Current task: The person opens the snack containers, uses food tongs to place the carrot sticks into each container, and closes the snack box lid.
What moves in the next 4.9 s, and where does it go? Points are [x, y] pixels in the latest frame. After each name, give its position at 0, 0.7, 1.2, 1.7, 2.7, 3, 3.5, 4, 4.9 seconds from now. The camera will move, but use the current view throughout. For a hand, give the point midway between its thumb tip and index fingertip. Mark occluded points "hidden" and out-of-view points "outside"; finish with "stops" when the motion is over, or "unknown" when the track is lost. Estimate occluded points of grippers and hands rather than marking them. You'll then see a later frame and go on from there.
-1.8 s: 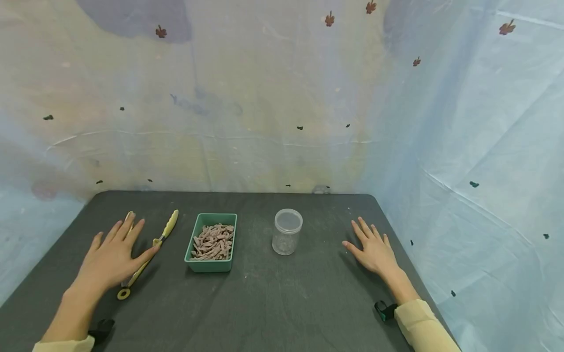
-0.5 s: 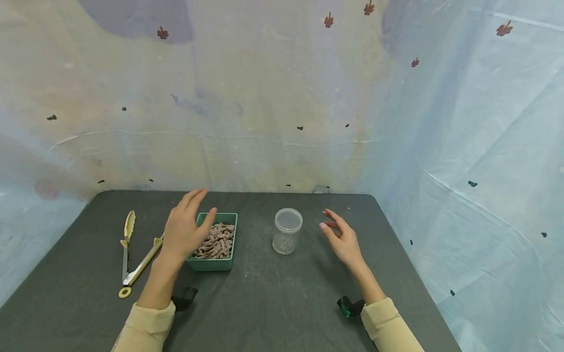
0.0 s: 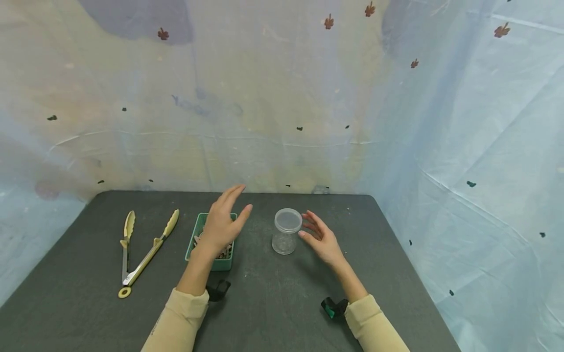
left hand: [244, 196] [278, 212] [287, 221] stops
right hand: [300, 222] [288, 229] stops

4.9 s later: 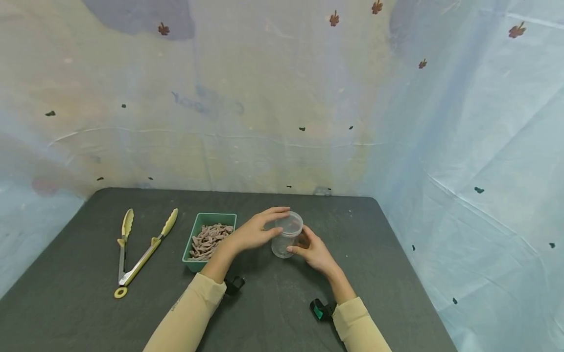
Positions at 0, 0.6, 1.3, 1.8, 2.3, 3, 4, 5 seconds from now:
round clear plastic lid: [289, 223] [289, 223] [289, 223] [289, 223] [289, 224] [288, 223] [289, 221] [273, 231]
left hand: [283, 222] [285, 224] [285, 224] [287, 224] [288, 225] [288, 224] [287, 224] [271, 235]

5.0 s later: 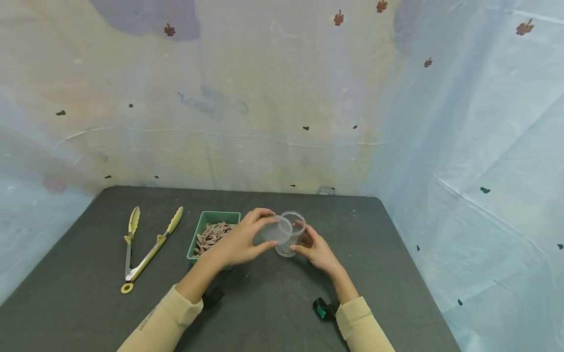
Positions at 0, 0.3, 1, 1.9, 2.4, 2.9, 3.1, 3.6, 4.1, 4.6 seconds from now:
round clear plastic lid: [277, 230] [269, 242] [269, 277] [268, 290] stops
left hand: [274, 233] [268, 246] [266, 282] [266, 292] [240, 248] [183, 226] [165, 227] [142, 249] [140, 255] [136, 254]

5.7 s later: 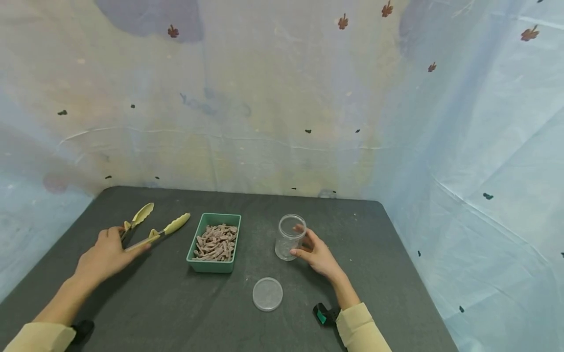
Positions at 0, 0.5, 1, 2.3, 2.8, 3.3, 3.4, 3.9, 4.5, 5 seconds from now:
yellow-tipped metal food tongs: [138, 237] [140, 226] [146, 221] [179, 234] [181, 234] [185, 236] [183, 235] [179, 235] [177, 231] [176, 228]
small bunch of brownish snack sticks: hidden hidden hidden hidden hidden hidden hidden [217, 238] [221, 231] [223, 226]
left hand: [126, 237] [127, 230] [135, 226] [170, 236] [174, 238] [177, 240] [176, 240] [170, 239] [165, 236] [165, 231]

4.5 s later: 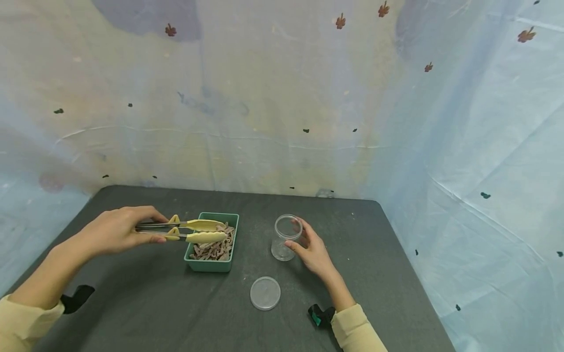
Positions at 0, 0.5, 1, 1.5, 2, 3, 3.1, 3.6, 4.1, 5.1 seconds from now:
yellow-tipped metal food tongs: [174, 230] [173, 226] [187, 214] [223, 205] [246, 209] [244, 214] [239, 212] [207, 213] [181, 222] [175, 234]
small bunch of brownish snack sticks: [219, 230] [221, 224] [234, 213] [269, 206] [289, 211] [286, 253] stops
left hand: [162, 234] [162, 230] [176, 217] [210, 208] [235, 210] [234, 216] [228, 215] [196, 215] [171, 224] [165, 236]

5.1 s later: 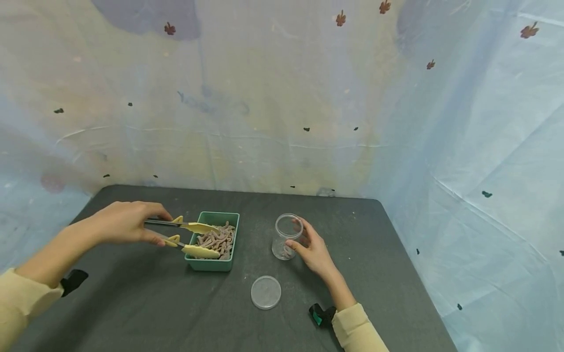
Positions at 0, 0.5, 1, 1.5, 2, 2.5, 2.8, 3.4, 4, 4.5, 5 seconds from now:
yellow-tipped metal food tongs: [175, 233] [177, 234] [175, 234] [174, 234] [171, 232] [171, 226] [171, 224] [173, 218] [174, 217] [180, 213] [191, 208]
bunch of brownish snack sticks: hidden hidden hidden [210, 239] [210, 236] [213, 227] [214, 225] [218, 216] [221, 214] [227, 209] [237, 205]
left hand: [166, 235] [168, 237] [166, 238] [164, 237] [162, 235] [160, 230] [160, 227] [161, 221] [162, 219] [168, 216] [179, 212]

